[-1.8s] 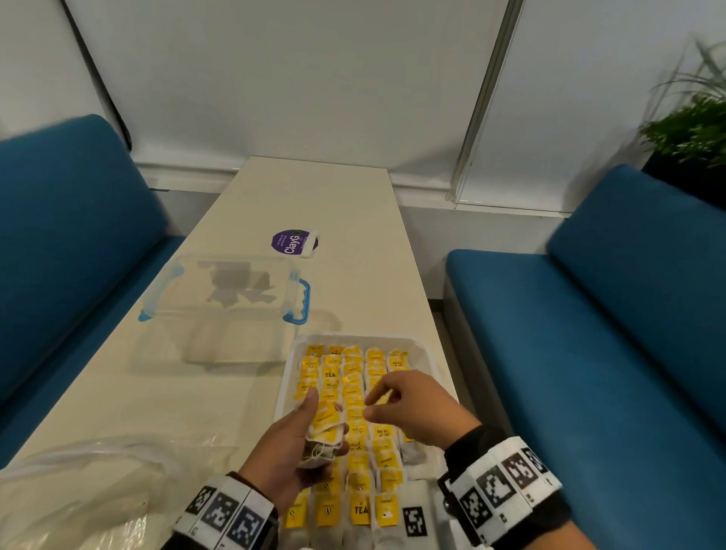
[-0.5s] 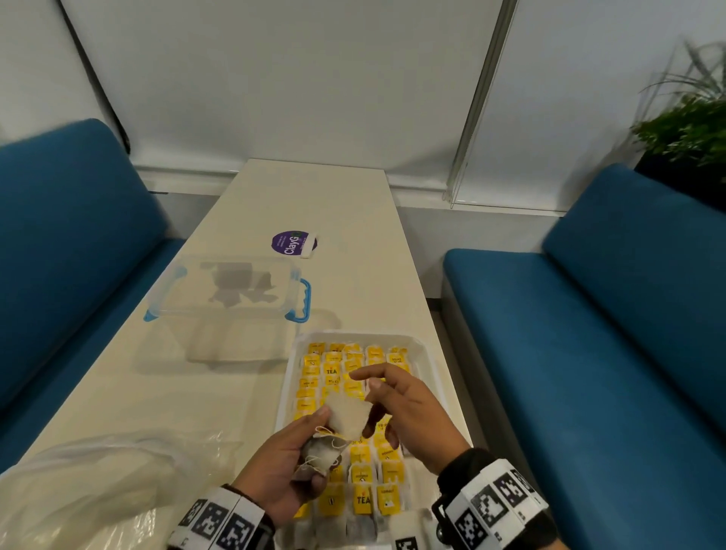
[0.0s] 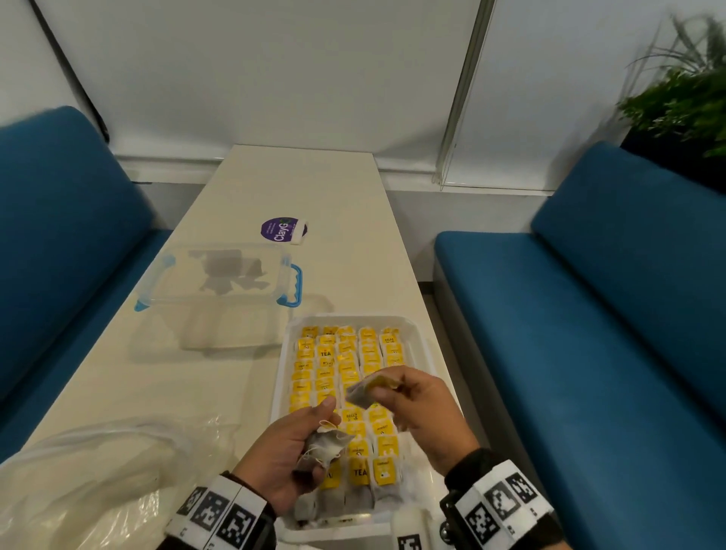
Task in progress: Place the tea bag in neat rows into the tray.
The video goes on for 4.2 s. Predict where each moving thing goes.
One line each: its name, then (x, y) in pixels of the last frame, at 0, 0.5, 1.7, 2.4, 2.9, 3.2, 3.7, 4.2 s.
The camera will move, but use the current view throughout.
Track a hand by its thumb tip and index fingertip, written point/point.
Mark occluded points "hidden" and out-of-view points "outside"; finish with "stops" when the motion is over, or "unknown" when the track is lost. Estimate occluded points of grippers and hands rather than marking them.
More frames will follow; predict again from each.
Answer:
bunch of yellow-tagged tea bags: (326, 446) (330, 472) (322, 477) (326, 477) (323, 491) (313, 492) (321, 498) (333, 498)
tea bag with yellow tag: (370, 389) (370, 413) (406, 423) hidden hidden hidden hidden hidden
tea bag with yellow tag: hidden hidden hidden hidden (353, 443) (351, 448) (368, 439) (358, 436)
left hand: (338, 399)/(339, 420) (355, 427)/(349, 437) (333, 442)/(330, 452) (330, 421)/(343, 448) (348, 458)/(348, 452) (351, 470)/(347, 449) (348, 452)/(350, 448) (363, 469)/(347, 460)
right hand: (367, 391)/(361, 390) (365, 416)/(371, 395) (420, 431)/(411, 426) (329, 462)/(339, 443) (367, 422)/(375, 430) (376, 429)/(357, 415) (372, 435)/(377, 437) (358, 462)/(381, 438)

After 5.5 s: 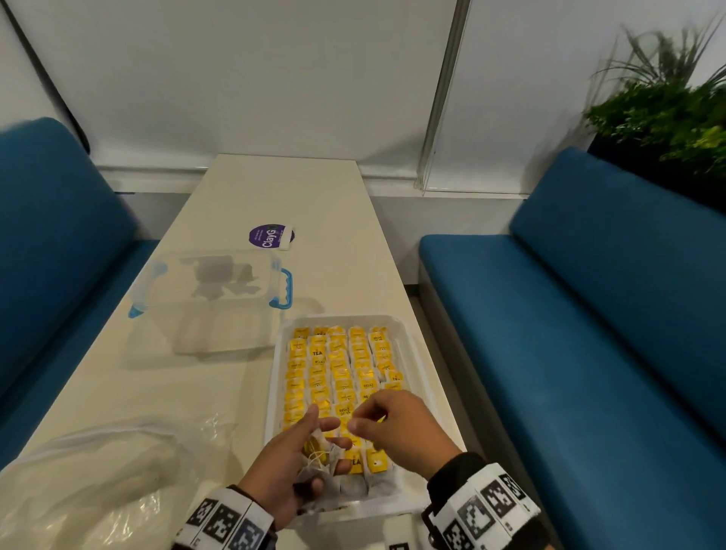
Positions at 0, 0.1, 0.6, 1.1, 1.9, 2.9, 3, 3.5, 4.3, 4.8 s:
tea bag with yellow tag: hidden hidden (325, 419) (331, 405) (319, 398) (351, 403) (383, 398) (395, 431) hidden hidden
tea bag with yellow tag: hidden hidden (299, 458) (305, 455) (307, 447) (310, 469) (305, 474) (319, 477) (329, 457) (330, 451)
left hand: (316, 406)/(340, 427) (316, 398)/(345, 419) (323, 402)/(332, 413) (336, 420)/(330, 423) (331, 414)/(323, 420) (332, 432)/(332, 421) (328, 432)/(327, 421) (336, 436)/(339, 429) (316, 388)/(351, 413) (320, 377)/(356, 403)
right hand: (350, 418)/(355, 414) (322, 429)/(332, 426) (326, 397)/(333, 401) (334, 384)/(336, 388) (322, 400)/(323, 363) (364, 415)/(371, 411) (393, 406)/(390, 403) (416, 430)/(401, 432) (347, 438)/(341, 434) (327, 432)/(337, 441)

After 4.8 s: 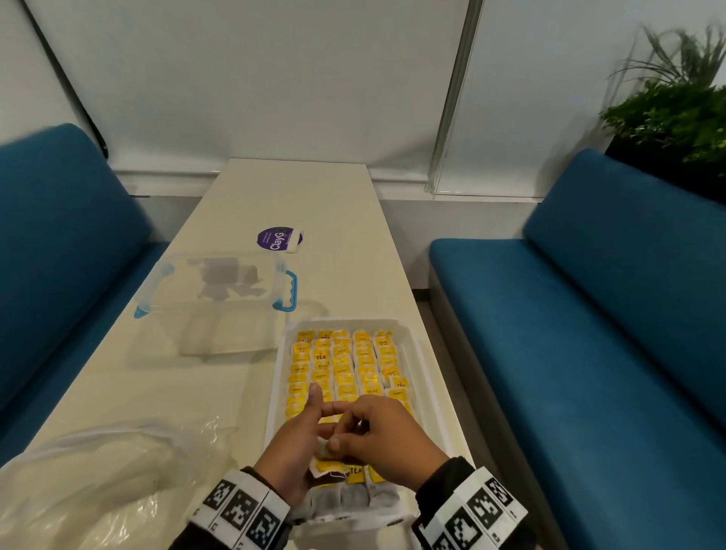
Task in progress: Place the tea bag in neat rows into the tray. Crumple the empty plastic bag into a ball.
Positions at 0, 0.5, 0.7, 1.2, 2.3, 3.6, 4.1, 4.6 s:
tea bag with yellow tag: (327, 459) (332, 440) (348, 403) (367, 392) (402, 472) (409, 473) stops
clear plastic bag: (111, 485) (111, 485) (111, 485) (111, 485) (111, 485) (107, 409) (209, 351) (463, 361)
left hand: (321, 381)/(358, 409) (341, 392)/(355, 409) (353, 415)/(341, 419) (366, 410)/(352, 394) (337, 525)/(334, 527) (92, 406)/(46, 383) (154, 319)/(178, 306) (462, 363)/(444, 328)
right hand: (326, 439)/(336, 449) (334, 419)/(339, 401) (362, 404)/(358, 389) (373, 409)/(392, 397) (421, 470)/(410, 463) (129, 428)/(101, 423) (141, 401)/(243, 311) (467, 404)/(490, 390)

